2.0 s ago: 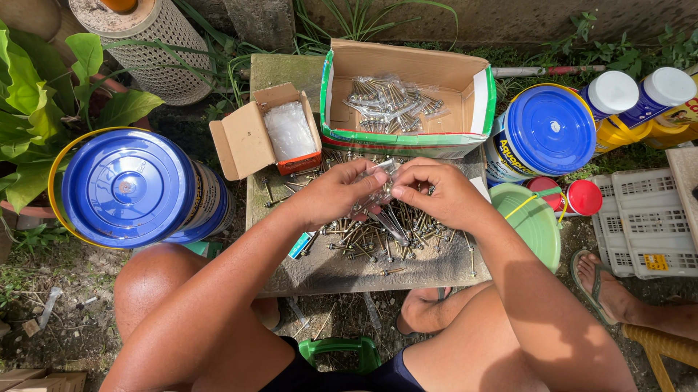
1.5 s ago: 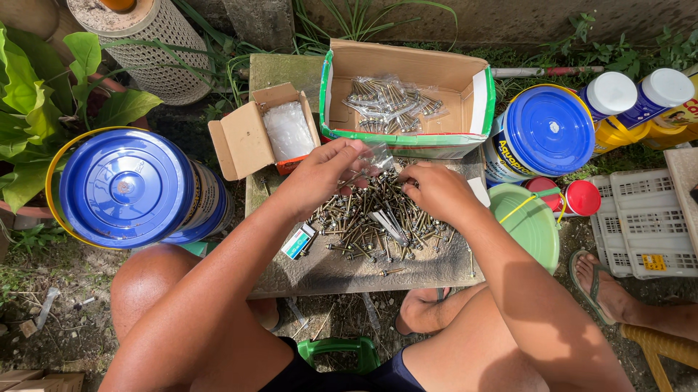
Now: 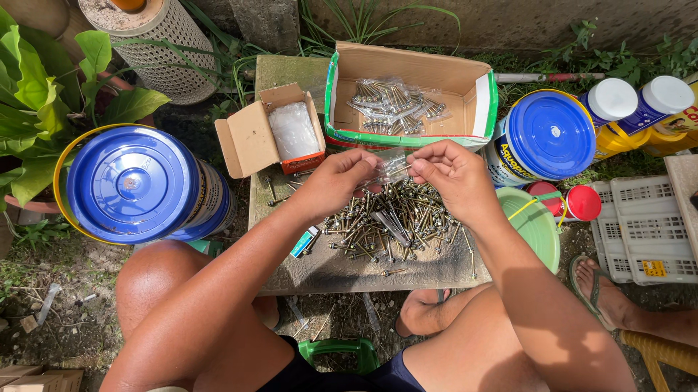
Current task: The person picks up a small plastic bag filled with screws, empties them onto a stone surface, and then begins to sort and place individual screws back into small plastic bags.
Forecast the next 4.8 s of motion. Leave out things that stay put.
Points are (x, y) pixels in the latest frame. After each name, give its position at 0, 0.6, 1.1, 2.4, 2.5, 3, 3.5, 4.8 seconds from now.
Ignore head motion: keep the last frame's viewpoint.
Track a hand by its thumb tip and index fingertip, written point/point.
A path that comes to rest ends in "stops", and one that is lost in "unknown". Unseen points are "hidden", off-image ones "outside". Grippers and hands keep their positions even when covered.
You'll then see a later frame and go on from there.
small clear plastic bag of screws: (384, 171) (386, 177) (384, 179) (374, 166) (373, 165) (370, 162) (367, 159) (381, 175)
left hand: (373, 162)/(386, 167) (377, 165)/(392, 174) (376, 166)/(392, 172) (363, 152)/(379, 159) (360, 152)/(376, 158) (359, 148)/(373, 156) (356, 145)/(371, 153) (372, 161)/(385, 170)
right hand: (415, 162)/(415, 152) (403, 177)/(403, 168) (407, 187)/(399, 175) (377, 186)/(384, 177) (380, 185)/(385, 178) (379, 182)/(390, 170) (408, 184)/(404, 174) (396, 173)/(406, 161)

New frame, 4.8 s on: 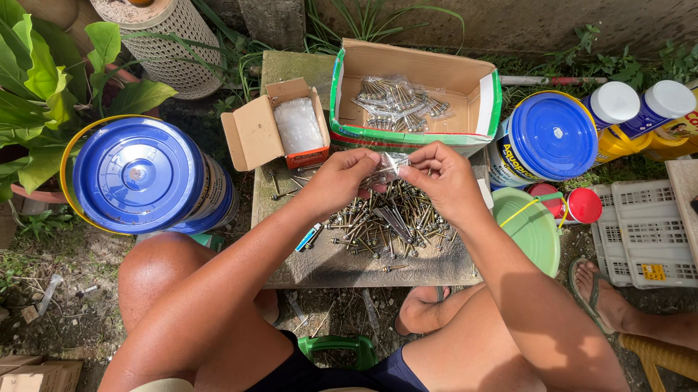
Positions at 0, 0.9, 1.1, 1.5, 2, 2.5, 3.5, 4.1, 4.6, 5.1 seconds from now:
small clear plastic bag of screws: (386, 171) (383, 172) (383, 172) (384, 174) (384, 160) (377, 158) (390, 172) (382, 176) (389, 171) (389, 165)
left hand: (377, 157)/(390, 166) (374, 155)/(391, 164) (374, 154)/(391, 163) (375, 155)/(391, 165) (369, 148)/(385, 157) (363, 146)/(379, 152) (377, 155)/(394, 165) (378, 157)/(394, 167) (379, 155)/(397, 161) (376, 153)/(393, 160)
right hand: (400, 170)/(410, 158) (402, 176)/(389, 170) (399, 187)/(385, 168) (392, 187)/(388, 175) (423, 153)/(417, 148) (390, 176)/(394, 174) (408, 157)/(413, 151) (395, 169)/(398, 163) (407, 166)/(396, 165) (408, 165)/(409, 174)

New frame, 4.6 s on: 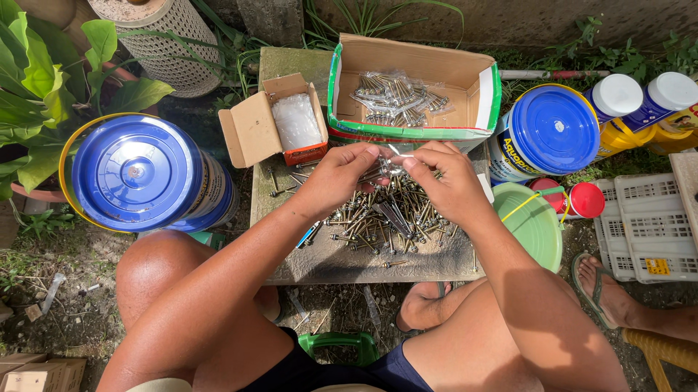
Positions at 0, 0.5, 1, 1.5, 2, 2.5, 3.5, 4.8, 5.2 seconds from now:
small clear plastic bag of screws: (387, 164) (387, 159) (375, 151) (372, 151) (370, 149) (371, 152) (383, 167) (392, 166) (392, 177)
left hand: (377, 148)/(395, 154) (373, 146)/(391, 154) (359, 134)/(374, 141) (356, 132)/(371, 141) (352, 130)/(369, 140) (357, 132)/(370, 142) (373, 149)/(391, 156) (386, 161)/(391, 153) (385, 156)/(392, 148)
right hand: (405, 159)/(394, 158) (406, 158)/(407, 167) (402, 178)/(399, 175) (382, 181)/(385, 181) (389, 179)/(390, 179) (437, 135)/(436, 125) (402, 160)/(383, 155) (407, 156)/(405, 152) (408, 164)/(405, 163)

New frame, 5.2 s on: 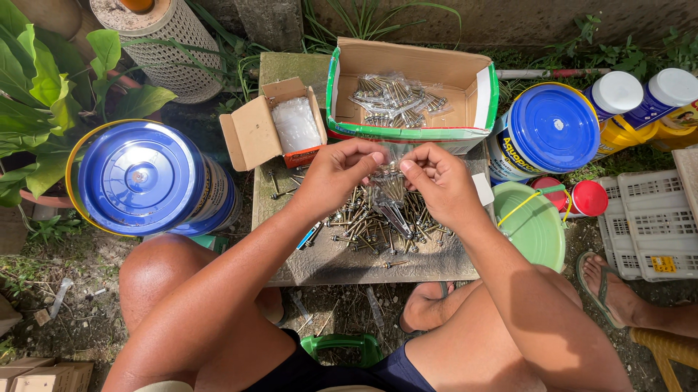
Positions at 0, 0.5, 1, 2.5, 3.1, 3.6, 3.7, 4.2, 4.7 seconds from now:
small clear plastic bag of screws: (389, 177) (389, 178) (389, 182) (387, 184) (382, 187) (385, 187) (381, 187) (368, 175) (369, 176)
left hand: (382, 156)/(389, 149) (377, 155)/(385, 144) (379, 156)/(385, 148) (375, 162)/(386, 154) (378, 165)/(387, 152) (381, 169)/(385, 161) (379, 165)/(382, 160) (362, 152)/(366, 150) (363, 154)/(369, 152)
right hand: (405, 164)/(402, 164) (407, 159)/(403, 148) (413, 161)/(403, 157) (415, 167)/(405, 162) (405, 169)/(398, 157) (405, 170)/(400, 169) (405, 170)/(400, 169) (405, 182)/(403, 179) (382, 217)/(393, 189)

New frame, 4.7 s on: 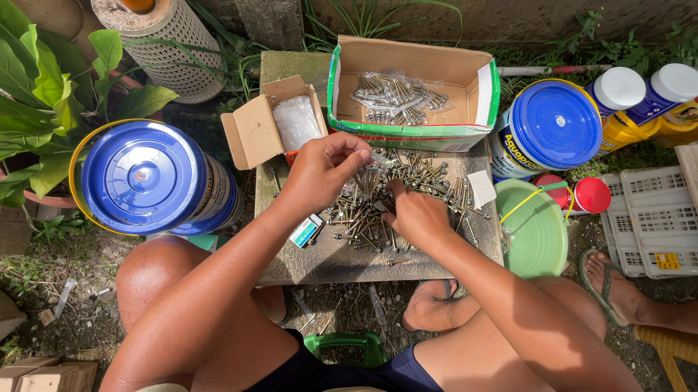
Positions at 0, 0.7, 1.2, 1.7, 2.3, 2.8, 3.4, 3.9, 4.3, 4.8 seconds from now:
small clear plastic bag of screws: (371, 174) (381, 186) (386, 193) (384, 194) (378, 200) (385, 195) (383, 191) (388, 187) (392, 186) (397, 190)
small metal stapler: (388, 207) (420, 193) (407, 196) (404, 193) (430, 174) (418, 177) (416, 174) (415, 179) (422, 180) (428, 189)
left hand: (365, 153)/(370, 150) (378, 172)/(384, 171) (385, 183)/(390, 182) (384, 182)/(389, 180) (381, 181)/(386, 181) (388, 174)/(387, 171) (390, 167)/(387, 165) (394, 163)/(393, 163) (402, 161)/(402, 166) (405, 168)/(405, 169)
right hand: (384, 216)/(395, 187) (402, 209)/(404, 176) (393, 208)/(399, 182) (394, 201)/(397, 182) (407, 197)/(409, 175) (406, 184)/(407, 189) (410, 185)/(412, 186) (405, 186)/(409, 189) (409, 189)/(409, 187) (414, 196)/(414, 171)

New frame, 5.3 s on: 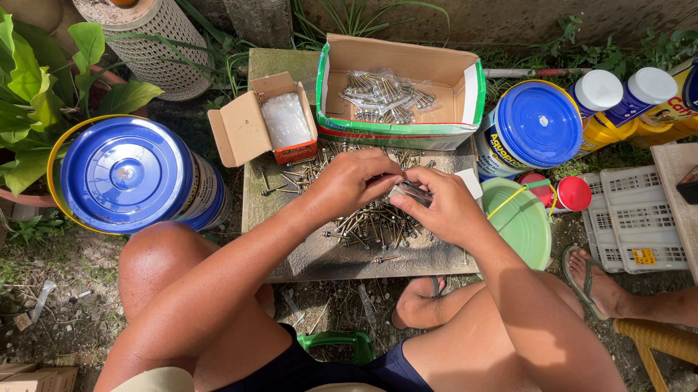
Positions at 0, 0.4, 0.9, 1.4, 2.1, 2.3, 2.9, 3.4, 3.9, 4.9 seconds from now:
small metal stapler: (412, 193) (411, 191) (405, 194) (412, 181) (391, 182) (369, 179) (352, 180) (349, 178) (346, 197) (298, 126)
small teal and white staple box: (297, 235) (297, 235) (297, 235) (297, 235) (297, 235) (297, 235) (297, 235) (297, 235) (299, 227) (304, 212)
left hand: (399, 176)/(403, 176) (402, 175)/(404, 173) (397, 172)/(399, 170) (371, 187)/(369, 184) (376, 206)/(382, 183) (363, 198)/(361, 187) (342, 196)/(342, 184) (334, 180)/(331, 168) (305, 160)/(356, 166) (304, 143)/(307, 142)
right hand: (395, 197)/(398, 182) (395, 194)/(399, 182) (387, 201)/(396, 176) (393, 197)/(405, 159) (382, 183)/(401, 170) (373, 180)/(382, 164) (369, 184)/(370, 173) (378, 172)/(373, 164) (386, 158)/(383, 135) (311, 201)/(312, 195)

